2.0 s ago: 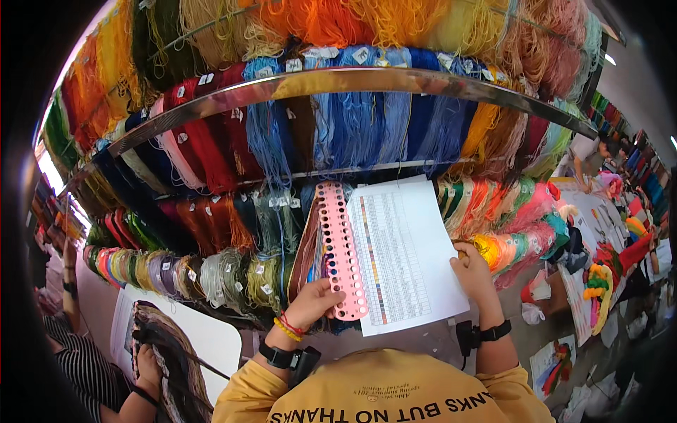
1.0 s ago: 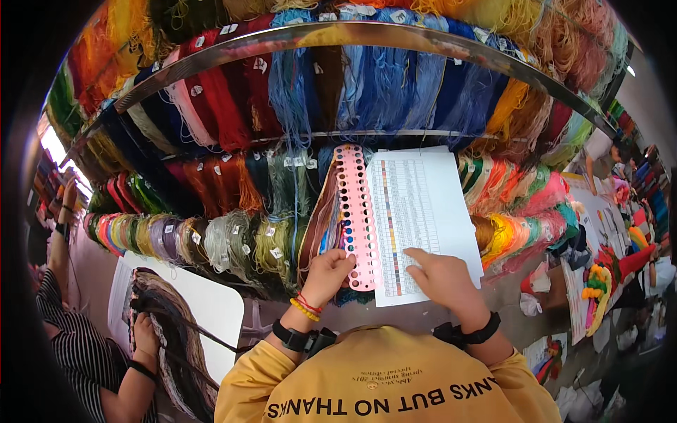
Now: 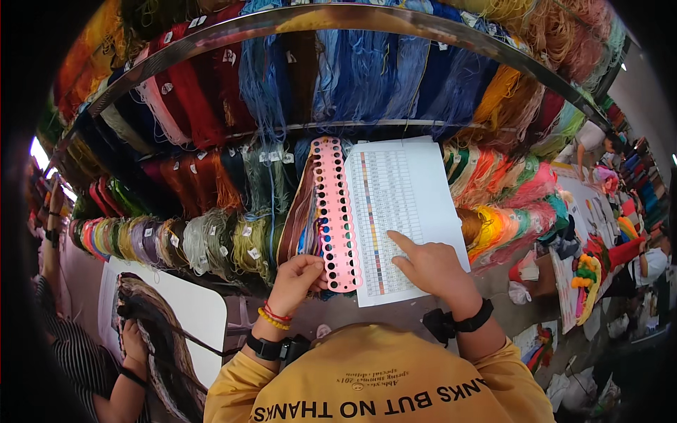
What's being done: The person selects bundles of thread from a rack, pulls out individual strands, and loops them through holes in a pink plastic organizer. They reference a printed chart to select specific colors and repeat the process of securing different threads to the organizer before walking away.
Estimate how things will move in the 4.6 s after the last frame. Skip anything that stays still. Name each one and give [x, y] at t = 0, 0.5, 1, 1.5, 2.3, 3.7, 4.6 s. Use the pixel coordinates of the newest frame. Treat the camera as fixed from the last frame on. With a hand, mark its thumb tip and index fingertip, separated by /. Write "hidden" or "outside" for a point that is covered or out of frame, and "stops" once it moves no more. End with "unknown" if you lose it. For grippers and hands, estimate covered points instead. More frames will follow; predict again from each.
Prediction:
left hand: [318, 265]/[324, 265] [290, 261]/[297, 260] [244, 262]/[251, 261] [227, 281]/[234, 277] [232, 283]/[236, 280] [236, 279]/[242, 277] [240, 273]/[245, 272]
right hand: [399, 261]/[395, 234] [414, 256]/[411, 232] [496, 147]/[499, 146] outside outside unknown

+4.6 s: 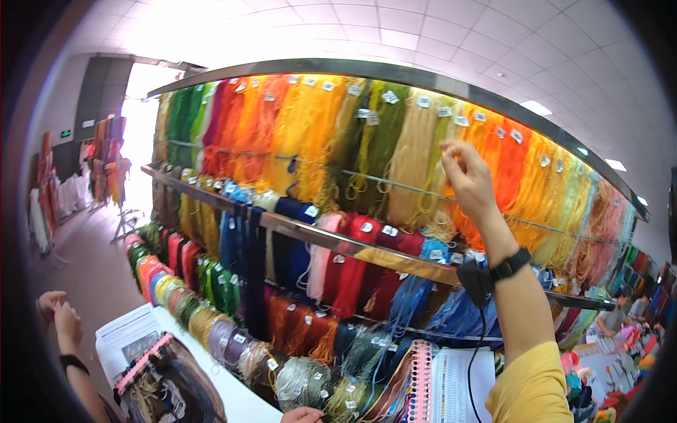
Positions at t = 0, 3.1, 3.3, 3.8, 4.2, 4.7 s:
yellow-orange thread strand: hidden hidden hidden [240, 94] [337, 177] outside
left hand: [312, 417]/[317, 418] [222, 98]/[222, 100] [218, 99]/[220, 100] [242, 104]/[241, 107] [377, 266]/[376, 264] [217, 380]/[221, 382]

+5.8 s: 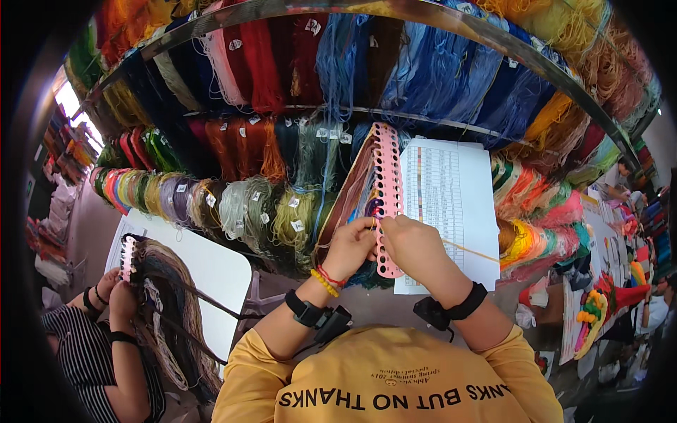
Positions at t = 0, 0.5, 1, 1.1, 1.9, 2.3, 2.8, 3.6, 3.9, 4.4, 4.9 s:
pink plastic thread organizer: [388, 198] [388, 198] [384, 193] [385, 200] [378, 196] [384, 202] [384, 202] [382, 204] [381, 204] [382, 207] [373, 206]
yellow-orange thread strand: [444, 241] [445, 248] [425, 242] [423, 234] [282, 245] [347, 245] [334, 250] [377, 233] [375, 234] [382, 236] [366, 237]
left hand: [374, 234]/[379, 224] [376, 234]/[381, 232] [342, 227]/[347, 229] [361, 237]/[367, 239] [152, 220]/[169, 212] [334, 263]/[346, 228] [279, 245]/[284, 243] [373, 243]/[373, 231] [368, 242]/[372, 240] [378, 241]/[382, 243] [346, 238]/[354, 240]
right hand: [389, 237]/[392, 230] [387, 235]/[391, 229] [391, 237]/[392, 233] [390, 240]/[392, 237] [374, 254]/[381, 215] [354, 264]/[359, 258] [652, 219]/[647, 212] [385, 235]/[389, 230] [388, 236]/[389, 232] [394, 226]/[393, 226] [388, 212]/[398, 222]

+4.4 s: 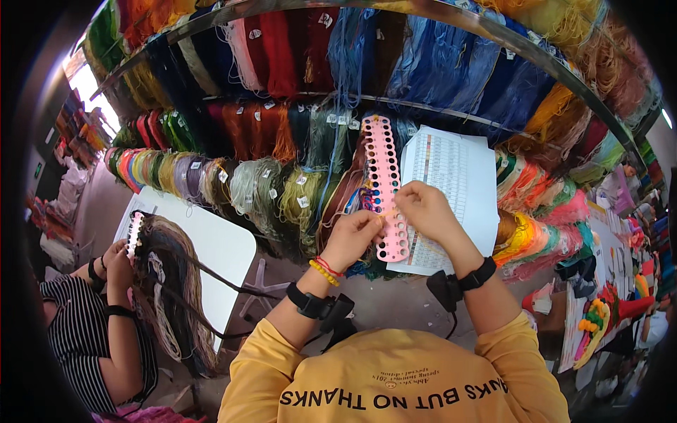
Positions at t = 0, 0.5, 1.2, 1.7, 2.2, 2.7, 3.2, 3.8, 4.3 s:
yellow-orange thread strand: [385, 218] [370, 218] stops
left hand: [380, 221]/[385, 224] [350, 217]/[357, 220] [327, 264]/[323, 254] [390, 247]/[388, 252] [384, 250]/[382, 255] [389, 249]/[385, 255] [380, 244]/[379, 254] [370, 245]/[372, 253] [354, 210]/[357, 213]
right hand: [396, 208]/[396, 208] [392, 195]/[401, 205] [400, 191]/[404, 202] [493, 190]/[501, 191] [489, 175]/[489, 179] [487, 174]/[487, 178] [490, 213]/[491, 201] [458, 255]/[454, 231] [466, 247]/[462, 226]

